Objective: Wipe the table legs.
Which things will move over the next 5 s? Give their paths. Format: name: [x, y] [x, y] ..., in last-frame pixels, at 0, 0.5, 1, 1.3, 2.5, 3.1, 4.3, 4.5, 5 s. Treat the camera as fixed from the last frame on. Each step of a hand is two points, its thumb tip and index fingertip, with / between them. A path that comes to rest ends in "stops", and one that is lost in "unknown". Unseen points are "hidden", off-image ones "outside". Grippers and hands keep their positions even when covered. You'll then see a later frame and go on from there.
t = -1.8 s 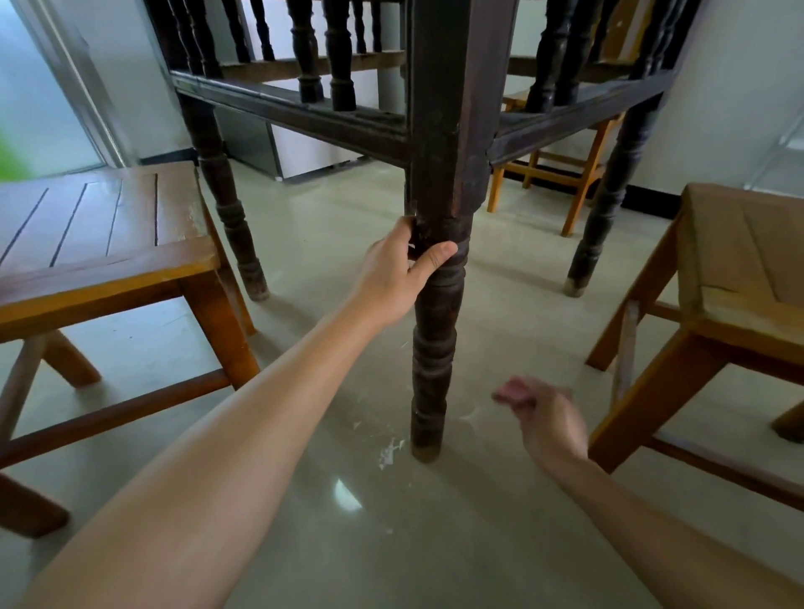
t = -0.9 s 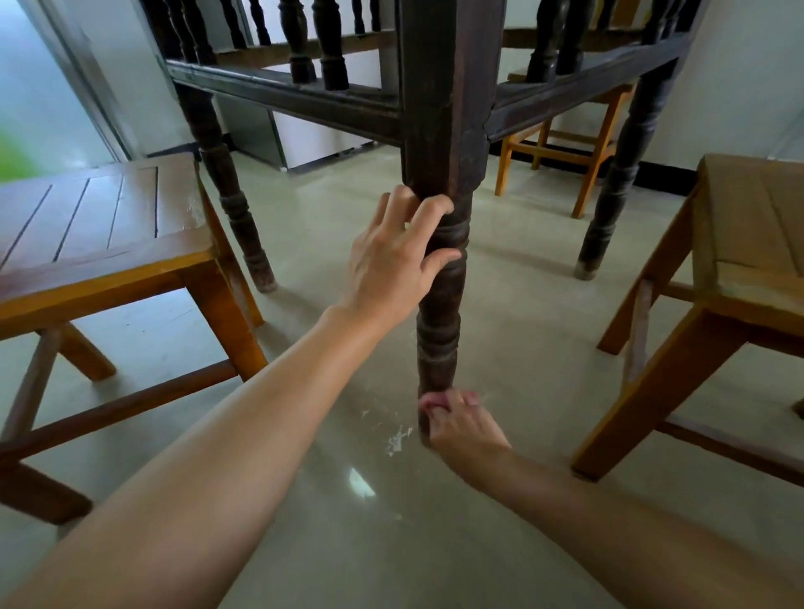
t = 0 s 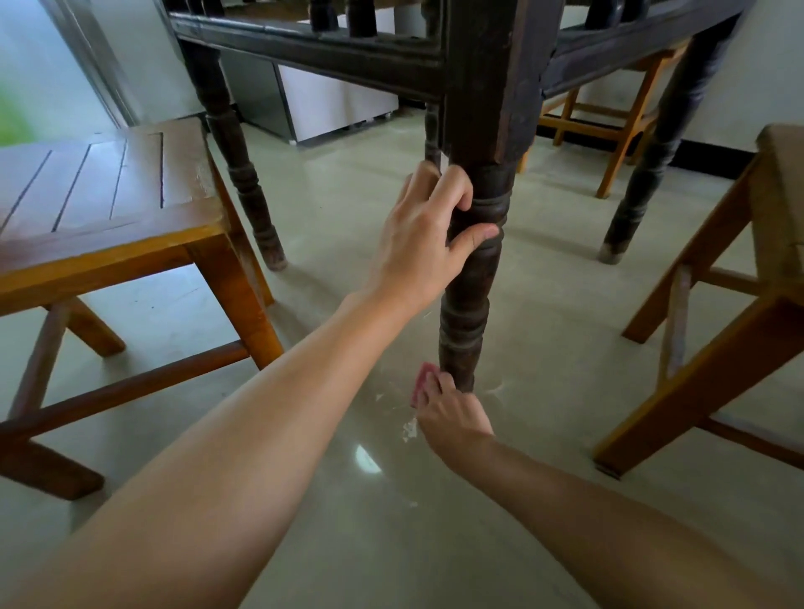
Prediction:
pink cloth: [425, 384] [452, 412] [408, 421] [419, 376] [381, 445] [511, 378] [450, 56] hidden hidden
left hand: [489, 225]/[454, 208] [490, 224]/[453, 211] [488, 223]/[448, 214] [488, 223]/[448, 214] [485, 222]/[445, 220] [489, 221]/[450, 219] outside unknown
right hand: [433, 402]/[425, 368] [455, 408]/[451, 400] [434, 406]/[428, 407] [416, 403]/[410, 386] [396, 425]/[389, 420] [505, 392]/[507, 365] [523, 31]/[383, 68] unknown

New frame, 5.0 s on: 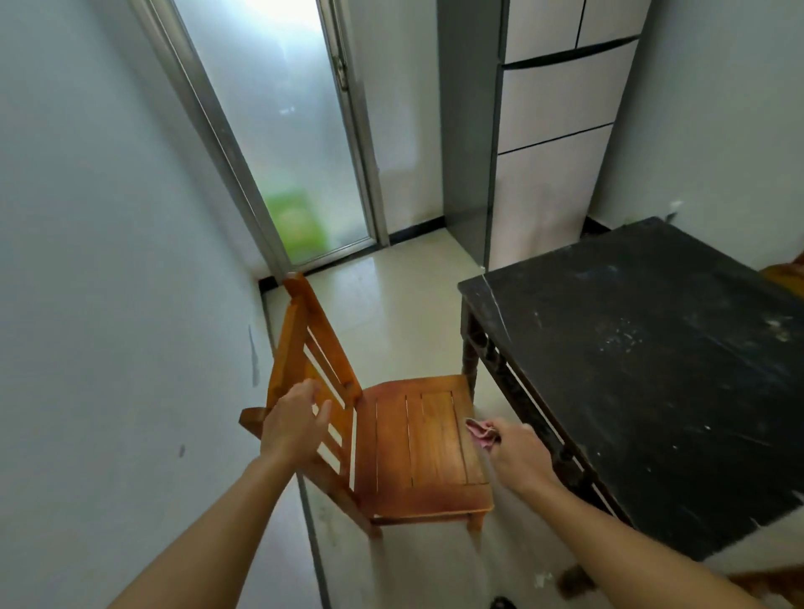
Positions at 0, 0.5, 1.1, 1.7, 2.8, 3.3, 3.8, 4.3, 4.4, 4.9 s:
pink cloth: [482, 433] [422, 336] [378, 296] [341, 243] [318, 215] [371, 181] [463, 160] [504, 189] [492, 197] [429, 261]
wooden chair with slatted seat: [383, 439] [383, 438] [368, 423] [311, 361] [286, 333] [338, 397] stops
left hand: [333, 393]/[325, 384] [310, 319]/[289, 304] [281, 292]/[273, 289] [229, 241]/[218, 244] [200, 216]/[189, 210] [316, 167]/[315, 166] [431, 134]/[433, 135] [500, 151]/[506, 154] [501, 161]/[507, 164] [474, 227]/[481, 232]
right hand: [475, 430]/[474, 436] [419, 335]/[418, 339] [377, 295]/[376, 297] [339, 241]/[340, 245] [318, 211]/[318, 214] [373, 178]/[370, 180] [466, 161]/[465, 160] [502, 190]/[505, 189] [490, 196]/[493, 197] [429, 261]/[433, 262]

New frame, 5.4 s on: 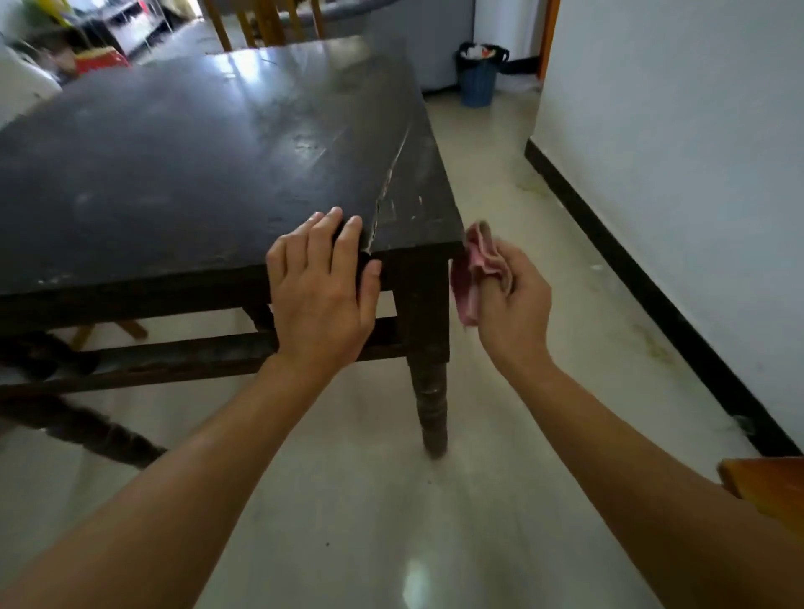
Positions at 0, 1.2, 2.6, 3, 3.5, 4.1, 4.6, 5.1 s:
pink cloth: [477, 270] [441, 331] [462, 372] [407, 420] [458, 367] [426, 393] [443, 395] [448, 411]
left hand: [373, 256]/[349, 222] [367, 307]/[348, 263] [400, 342]/[383, 320] stops
right hand: [482, 260]/[476, 237] [446, 350]/[439, 330] [460, 374]/[458, 358] [409, 439]/[402, 420] [456, 373]/[456, 352] [424, 431]/[415, 411] [440, 399]/[438, 386] [445, 412]/[439, 398]

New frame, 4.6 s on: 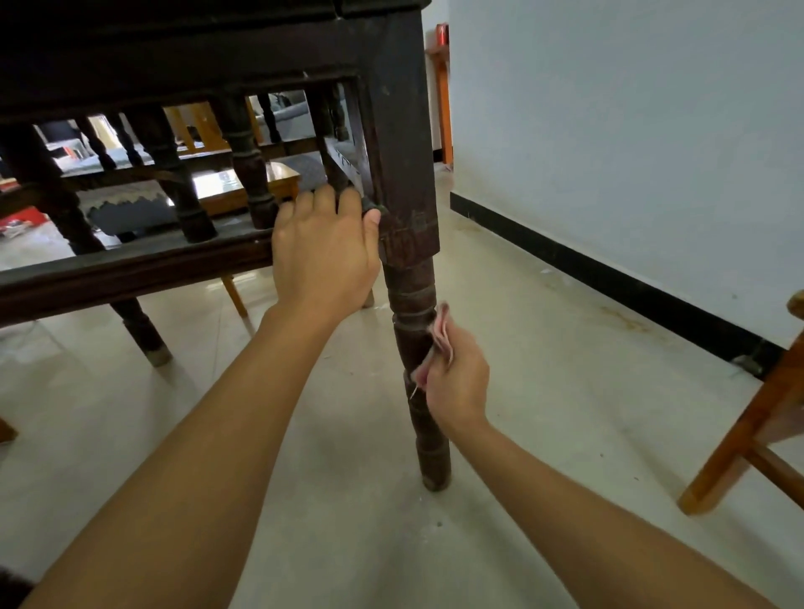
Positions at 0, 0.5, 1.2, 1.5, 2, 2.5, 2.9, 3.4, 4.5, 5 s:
pink cloth: [436, 343] [445, 373] [495, 357] [438, 418] [449, 389] [409, 430] [464, 386] [448, 405] [430, 468] [497, 429]
left hand: [367, 209]/[343, 203] [367, 210]/[343, 204] [368, 209]/[345, 204] [379, 251]/[360, 209] [428, 304]/[401, 284] [426, 306]/[396, 281] [429, 304]/[399, 277] [425, 312]/[410, 289] [445, 352]/[402, 306] [446, 350]/[403, 303]
right hand: [433, 349]/[426, 332] [441, 375]/[430, 361] [505, 365]/[493, 344] [444, 430]/[435, 403] [444, 393]/[431, 389] [419, 451]/[408, 429] [464, 393]/[459, 374] [446, 406]/[445, 384] [442, 469]/[429, 464] [505, 444]/[495, 423]

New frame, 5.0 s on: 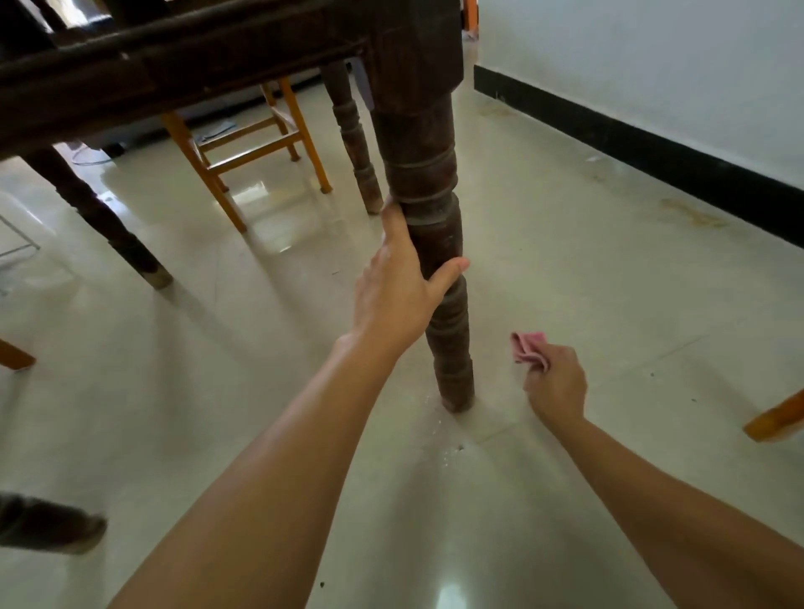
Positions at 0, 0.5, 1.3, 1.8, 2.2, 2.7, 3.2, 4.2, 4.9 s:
pink cloth: [529, 349] [468, 376] [485, 384] [492, 369] [478, 412] [419, 446] outside hidden hidden
left hand: [469, 255]/[409, 191] [469, 253]/[406, 187] [467, 254]/[402, 188] [468, 254]/[401, 186] [468, 257]/[402, 188] [471, 252]/[404, 191] [331, 334]/[318, 303] unknown
right hand: [538, 367]/[527, 342] [479, 343]/[465, 360] [477, 387]/[493, 365] [490, 373]/[488, 358] [471, 404]/[469, 408] [423, 444]/[419, 424] outside unknown

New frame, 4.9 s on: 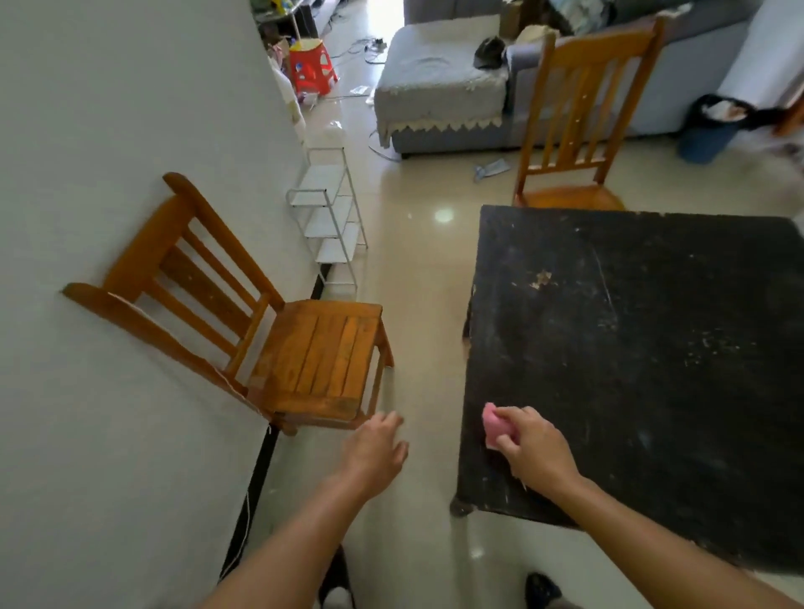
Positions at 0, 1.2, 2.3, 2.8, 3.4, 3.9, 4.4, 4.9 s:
pink cloth: [496, 426] [480, 520] [484, 539] [476, 524] [478, 548] [433, 486] [437, 490] [456, 512]
left hand: [411, 434]/[407, 413] [466, 459]/[483, 438] [458, 482]/[471, 456] [464, 479]/[478, 455] [466, 478]/[477, 455] [461, 474]/[475, 456] [461, 475]/[474, 456] [457, 470]/[471, 457]
right hand: [494, 433]/[493, 409] [483, 511]/[487, 511] [480, 533]/[488, 533] [477, 516]/[481, 513] [474, 536]/[479, 540] [432, 498]/[433, 490] [438, 499]/[435, 487] [453, 509]/[464, 507]

